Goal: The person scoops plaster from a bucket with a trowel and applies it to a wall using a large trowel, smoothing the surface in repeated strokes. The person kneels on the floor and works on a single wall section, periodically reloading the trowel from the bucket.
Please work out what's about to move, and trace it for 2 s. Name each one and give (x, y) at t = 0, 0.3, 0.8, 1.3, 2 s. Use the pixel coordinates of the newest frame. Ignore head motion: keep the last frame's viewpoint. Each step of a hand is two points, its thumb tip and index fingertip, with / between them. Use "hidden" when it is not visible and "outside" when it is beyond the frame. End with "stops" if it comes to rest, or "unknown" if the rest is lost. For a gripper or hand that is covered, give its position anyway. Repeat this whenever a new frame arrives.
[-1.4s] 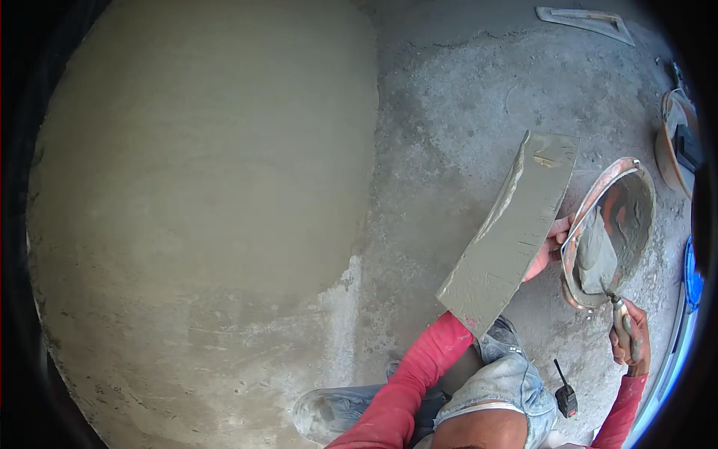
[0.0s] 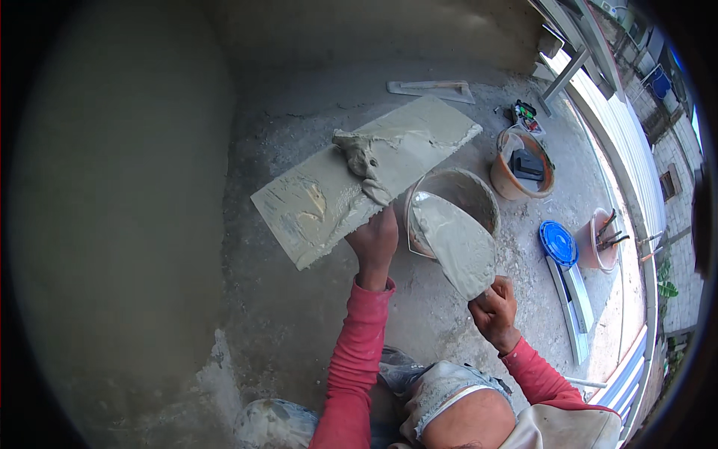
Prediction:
large rectangular plastering trowel: (365, 177) (379, 179) (354, 175) (297, 264) (237, 309)
pointed trowel with wooden handle: (464, 260) (442, 181) (463, 230) stops
left hand: (385, 193)/(378, 177) (397, 199)/(396, 190) (365, 197)/(354, 172) (265, 263)/(277, 243) outside
right hand: (472, 298)/(482, 284) (492, 246)/(467, 222) (516, 220)/(512, 208) (309, 253)/(288, 265) (234, 299)/(238, 306)

